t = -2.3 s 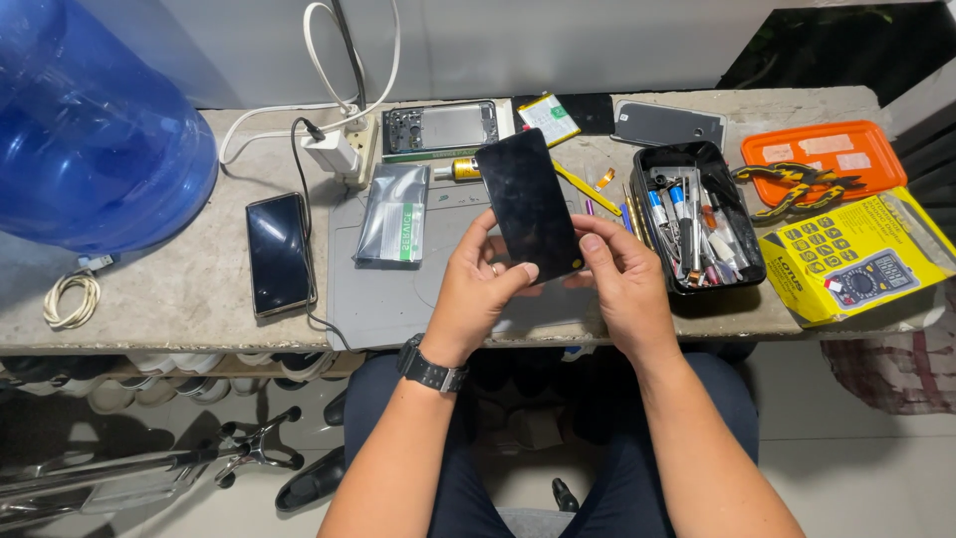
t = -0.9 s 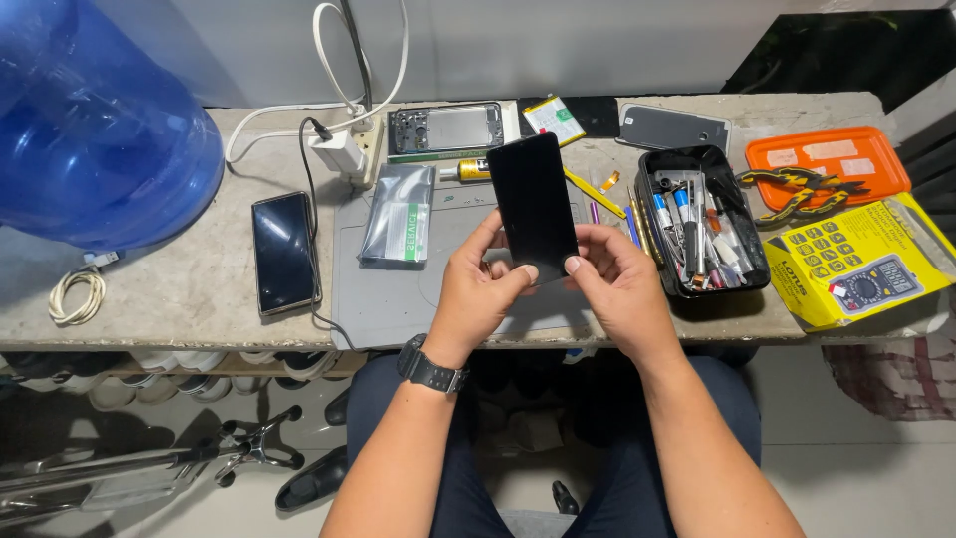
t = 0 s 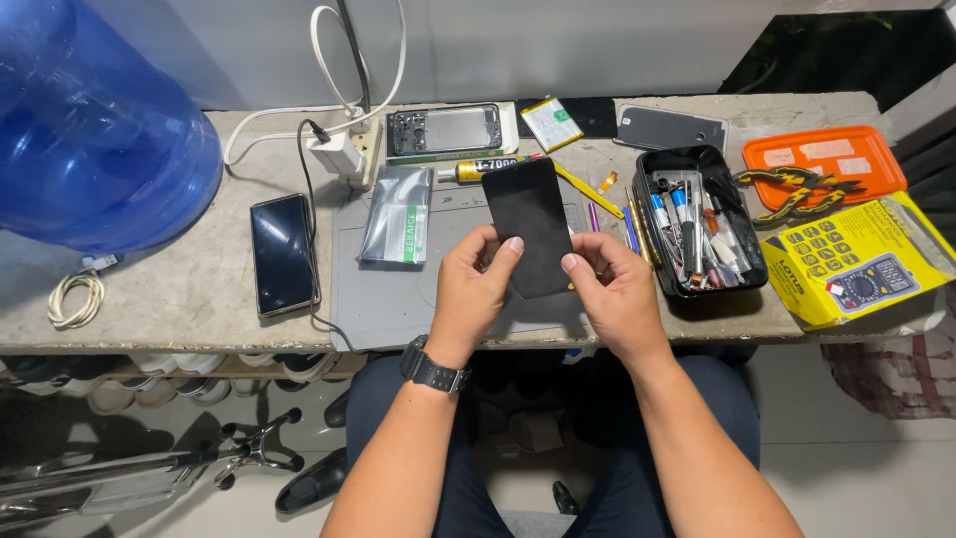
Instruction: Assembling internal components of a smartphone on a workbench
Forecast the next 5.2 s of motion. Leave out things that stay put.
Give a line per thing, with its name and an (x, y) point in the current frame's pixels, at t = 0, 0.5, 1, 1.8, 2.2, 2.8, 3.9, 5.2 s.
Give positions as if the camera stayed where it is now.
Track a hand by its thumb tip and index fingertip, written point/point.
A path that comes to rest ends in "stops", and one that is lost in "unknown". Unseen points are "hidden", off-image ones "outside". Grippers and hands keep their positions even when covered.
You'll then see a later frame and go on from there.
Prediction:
smartphone with black screen and exposed internals: (529, 229) (530, 230) (560, 246) (552, 250) (544, 257) (556, 263) (320, 269) (399, 255)
translucent anti-static bag with green label: (396, 217) (396, 217) (396, 217) (396, 217) (396, 217) (396, 217) (428, 198) (583, 151)
left hand: (511, 242)/(514, 238) (508, 246)/(515, 242) (539, 256)/(546, 249) (539, 259)/(533, 224) (529, 230)/(526, 218) (543, 239)/(541, 228) (276, 257)/(270, 245) (357, 242)/(347, 229)
right hand: (566, 257)/(562, 244) (566, 259)/(562, 247) (589, 239)/(586, 229) (582, 245)/(578, 236) (570, 250)/(564, 233) (587, 231)/(585, 220) (449, 231)/(436, 222) (597, 191)/(596, 191)

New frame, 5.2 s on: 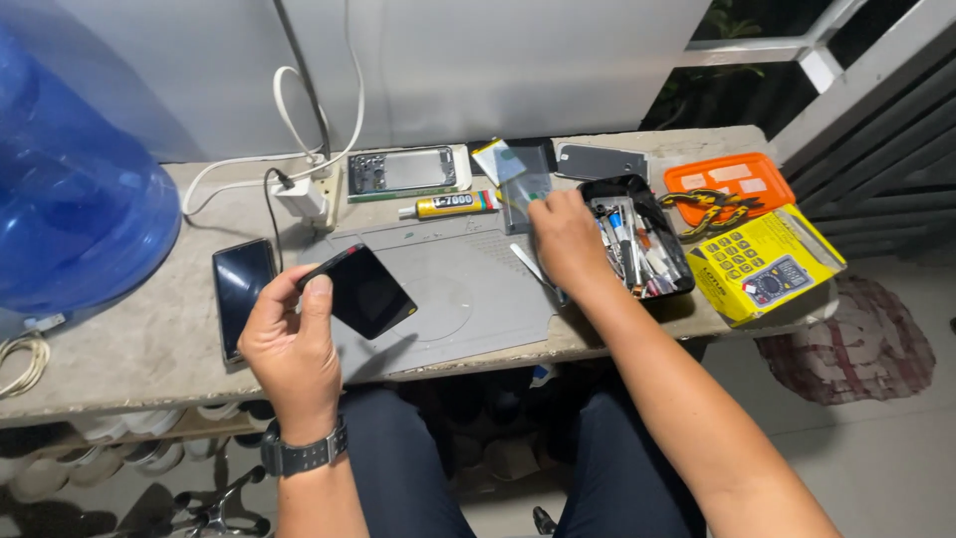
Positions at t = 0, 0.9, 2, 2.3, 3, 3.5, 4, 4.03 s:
smartphone with black screen and exposed internals: (363, 290) (218, 312) (204, 344) (196, 356) (177, 374) (191, 369) (199, 367) (199, 367)
small metal phone part: hidden (323, 287) (349, 247) stops
left hand: (322, 281)/(312, 270) (153, 317)/(146, 306) (143, 353)/(134, 345) (131, 367)/(122, 356) (109, 384)/(99, 375) (132, 375)/(123, 365) (144, 370)/(137, 358) (143, 370)/(135, 359)
right hand: (541, 221)/(540, 221) (342, 284)/(327, 275) (339, 364)/(337, 301) (344, 411)/(310, 336) (321, 420)/(317, 413) (326, 439)/(299, 410) (368, 425)/(366, 357) (364, 450)/(354, 386)

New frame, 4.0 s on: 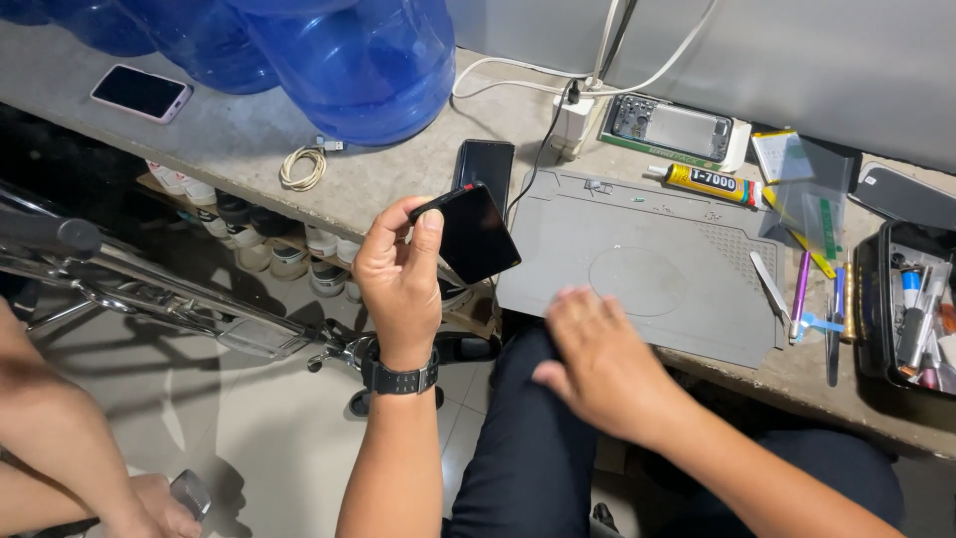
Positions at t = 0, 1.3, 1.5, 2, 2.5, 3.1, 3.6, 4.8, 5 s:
smartphone with black screen and exposed internals: (469, 235) (470, 237) (473, 238) (474, 239) (499, 223) (587, 196) (562, 223) (555, 243) (555, 242)
left hand: (433, 217)/(430, 205) (434, 216)/(429, 205) (435, 217)/(431, 203) (437, 220)/(432, 209) (462, 200)/(459, 188) (579, 185)/(577, 174) (542, 245)/(550, 237) (522, 272)/(528, 270) (518, 276)/(527, 271)
right hand: (538, 373)/(548, 313) (542, 263)/(524, 239) (527, 270)/(523, 224) (553, 236)/(549, 203) (581, 292)/(577, 247) (609, 213)/(605, 185) (596, 242)/(583, 233) (587, 269)/(572, 260) (586, 270)/(571, 261)

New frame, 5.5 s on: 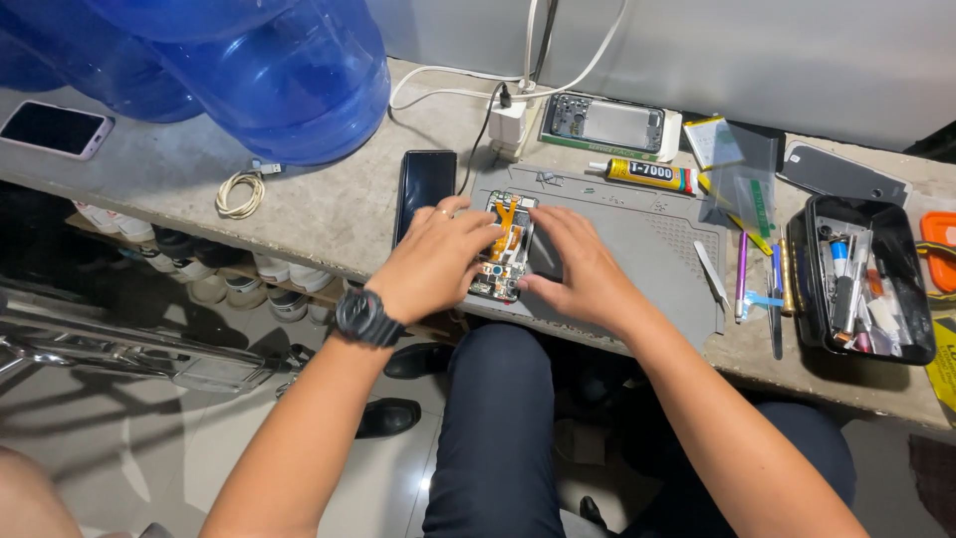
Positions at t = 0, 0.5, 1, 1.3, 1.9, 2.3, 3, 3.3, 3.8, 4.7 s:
left hand: (474, 268)/(497, 238) (479, 278)/(499, 218) (478, 282)/(497, 218) (476, 284)/(497, 209) (474, 287)/(503, 204) (476, 289)/(496, 207) (477, 288)/(480, 226) (476, 289)/(476, 238) (480, 290)/(481, 234) (475, 286)/(489, 218)
right hand: (522, 284)/(528, 212) (510, 285)/(522, 206) (504, 286)/(516, 208) (501, 288)/(515, 209) (499, 290)/(513, 209) (498, 288)/(521, 216) (502, 290)/(525, 236) (502, 290)/(524, 240) (502, 290)/(526, 241) (503, 291)/(525, 227)

